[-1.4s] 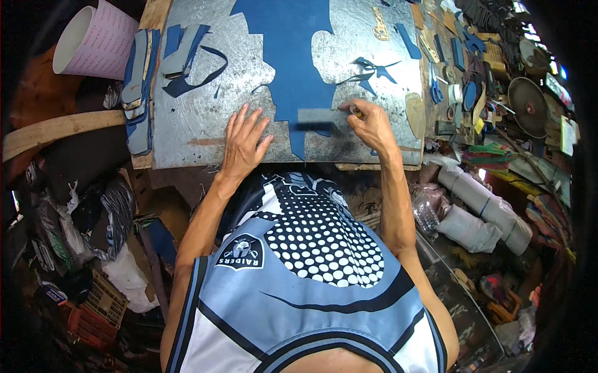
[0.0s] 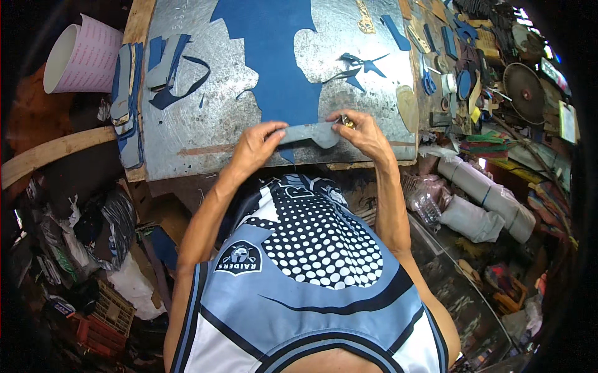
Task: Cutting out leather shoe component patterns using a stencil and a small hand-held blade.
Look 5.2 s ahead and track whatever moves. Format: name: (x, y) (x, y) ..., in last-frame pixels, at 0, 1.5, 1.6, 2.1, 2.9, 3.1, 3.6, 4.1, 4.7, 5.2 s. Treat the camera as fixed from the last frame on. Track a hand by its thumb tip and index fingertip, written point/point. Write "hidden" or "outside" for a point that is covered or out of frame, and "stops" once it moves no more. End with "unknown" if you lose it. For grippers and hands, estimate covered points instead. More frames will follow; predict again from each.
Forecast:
flat metal stencil with a rounded lobe: (310, 134) (308, 103) (308, 103) (306, 106) (302, 106) (302, 107) (307, 100) (313, 84) (313, 85) (310, 89)
small cutting knife with a brass collar: (346, 121) (330, 137) (331, 138) (330, 143) (325, 147) (331, 184) (311, 101) (307, 93) (306, 92) (308, 100)
left hand: (284, 132)/(285, 126) (298, 120)/(298, 85) (299, 120)/(298, 85) (295, 125)/(295, 89) (292, 126)/(292, 92) (295, 123)/(296, 96) (360, 101)/(325, 88) (357, 95)/(317, 85) (357, 89)/(316, 82) (362, 111)/(328, 85)
right hand: (335, 125)/(331, 117) (323, 142)/(321, 127) (323, 143)/(322, 128) (323, 145)/(320, 130) (321, 148)/(318, 132) (329, 160)/(319, 154) (309, 110)/(310, 96) (303, 98)/(305, 86) (304, 99)/(304, 89) (309, 106)/(309, 94)

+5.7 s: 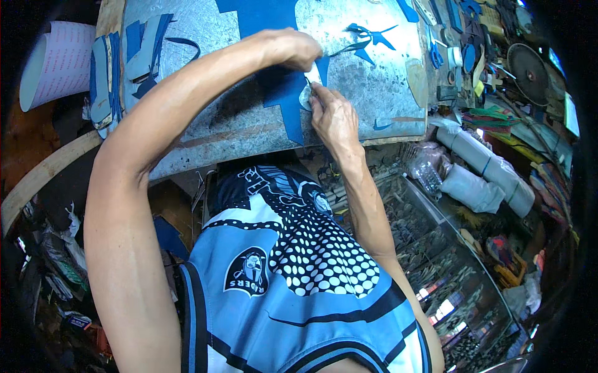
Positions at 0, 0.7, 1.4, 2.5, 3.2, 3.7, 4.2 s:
small cutting knife with a brass collar: (311, 90) (317, 98) (306, 116) (316, 116) (322, 116) (326, 109) (330, 102)
left hand: (308, 72)/(313, 59) (301, 89)/(314, 75) (304, 85)/(312, 77) (310, 93)/(312, 72) (305, 93)/(310, 69) (303, 97)/(309, 71) (303, 93)/(314, 81)
right hand: (315, 98)/(315, 84) (318, 104)/(321, 94) (301, 115)/(312, 106) (318, 122)/(316, 106) (329, 124)/(323, 111) (336, 116)/(325, 105) (341, 106)/(328, 98)

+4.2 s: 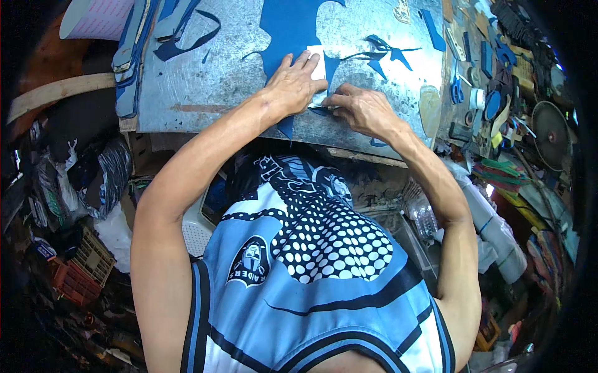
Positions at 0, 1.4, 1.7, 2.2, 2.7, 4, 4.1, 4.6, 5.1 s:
small cutting knife with a brass collar: (331, 107) (337, 63) (338, 64) (336, 104) (376, 59) (334, 47) (333, 49) (335, 52) (350, 51)
bunch of thin blue leather scraps: (383, 54) (383, 54) (383, 54) (383, 54) (399, 55) hidden hidden hidden hidden
left hand: (307, 93)/(322, 83) (320, 99)/(326, 66) stops
right hand: (341, 113)/(329, 103) (337, 68)/(342, 57) (337, 67)/(341, 56) (338, 108)/(341, 95) (380, 68)/(384, 54) (340, 51)/(331, 43) (339, 51)/(330, 42) (340, 54)/(330, 45) (358, 54)/(349, 45)

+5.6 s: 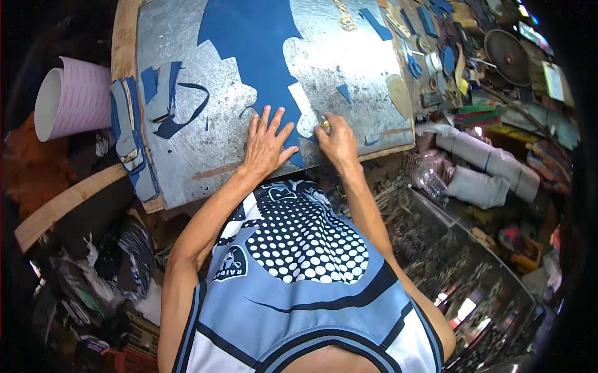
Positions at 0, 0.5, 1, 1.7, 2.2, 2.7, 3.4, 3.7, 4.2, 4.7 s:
flat metal stencil with a rounded lobe: (305, 112) (303, 113) (379, 19) (376, 21) (376, 22) (323, 87) (297, 155) (314, 149) (346, 116) (282, 128)
small cutting knife with a brass collar: (325, 124) (327, 123) (403, 30) (389, 32) (390, 30) (339, 59) (322, 136) (336, 159) (376, 137) (316, 149)
blue leather shoe piece with a rounded lobe: hidden (300, 114) (413, 14) (381, 23) (373, 32) (373, 32) (373, 32) (373, 32) hidden hidden
left hand: (295, 149)/(290, 124) (293, 152)/(290, 128) (285, 154)/(282, 131) (275, 135)/(268, 112) (305, 137)/(291, 106) (273, 163)/(263, 143) (295, 161)/(291, 144) (296, 150)/(294, 130) (307, 190)/(306, 154) (274, 158)/(268, 140)
right hand: (319, 125)/(327, 112) (319, 125)/(323, 123) (393, 33)/(391, 31) (375, 34)/(387, 33) (379, 34)/(393, 29) (342, 66)/(336, 61) (309, 143)/(304, 127) (322, 158)/(323, 150) (357, 129)/(360, 112) (309, 153)/(309, 138)

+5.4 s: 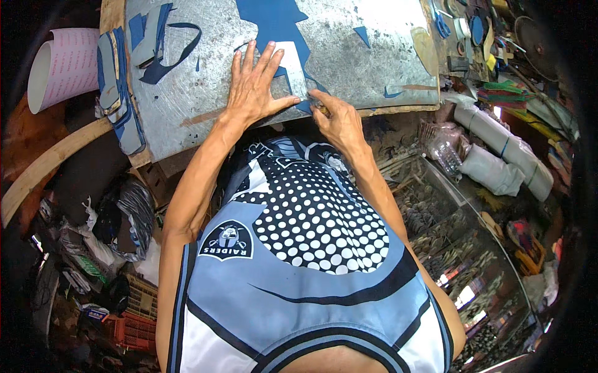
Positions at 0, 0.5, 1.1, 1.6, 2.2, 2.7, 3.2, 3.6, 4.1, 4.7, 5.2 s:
small cutting knife with a brass collar: (320, 107) (322, 109) (328, 106) (331, 117) (331, 122) (330, 124) (330, 125) (330, 124) (331, 125) (333, 123) (336, 105)
right hand: (315, 109)/(313, 93) (318, 111)/(316, 94) (321, 109)/(317, 93) (323, 119)/(320, 98) (323, 123)/(321, 96) (323, 125)/(321, 97) (322, 126)/(319, 101) (322, 125)/(319, 99) (324, 126)/(320, 99) (324, 124)/(319, 98) (326, 107)/(325, 83)

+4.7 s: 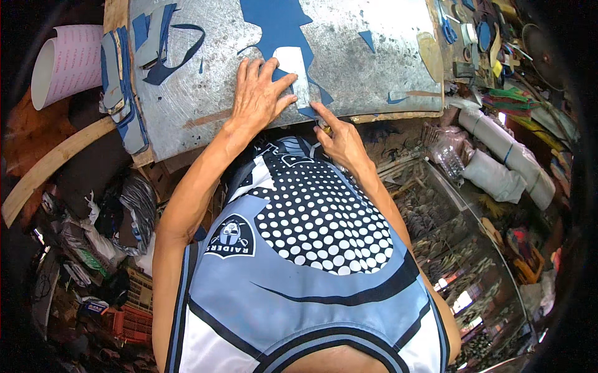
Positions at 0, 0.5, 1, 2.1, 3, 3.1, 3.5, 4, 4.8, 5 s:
flat metal stencil with a rounded lobe: (294, 74) (295, 72) (293, 70) (298, 68) (354, 88) (356, 87) (345, 71) (305, 58) (283, 110) (277, 103)
small cutting knife with a brass collar: (326, 129) (330, 111) (328, 105) (326, 76) (372, 114) (373, 112) (367, 96) (336, 82) (307, 92) (338, 91)
left hand: (292, 96)/(293, 76) (296, 107)/(289, 75) (297, 107)/(289, 75) (300, 100)/(289, 61) (310, 115)/(299, 74) (306, 127)/(298, 90) (261, 67)/(249, 44) (281, 133)/(277, 109) (264, 97)/(263, 80) (252, 107)/(252, 99)
right hand: (317, 130)/(314, 103) (320, 113)/(320, 88) (317, 105)/(312, 80) (311, 75)/(315, 72) (361, 98)/(361, 90) (362, 98)/(362, 91) (354, 81)/(353, 75) (318, 67)/(318, 61) (300, 102)/(292, 94) (316, 98)/(314, 90)

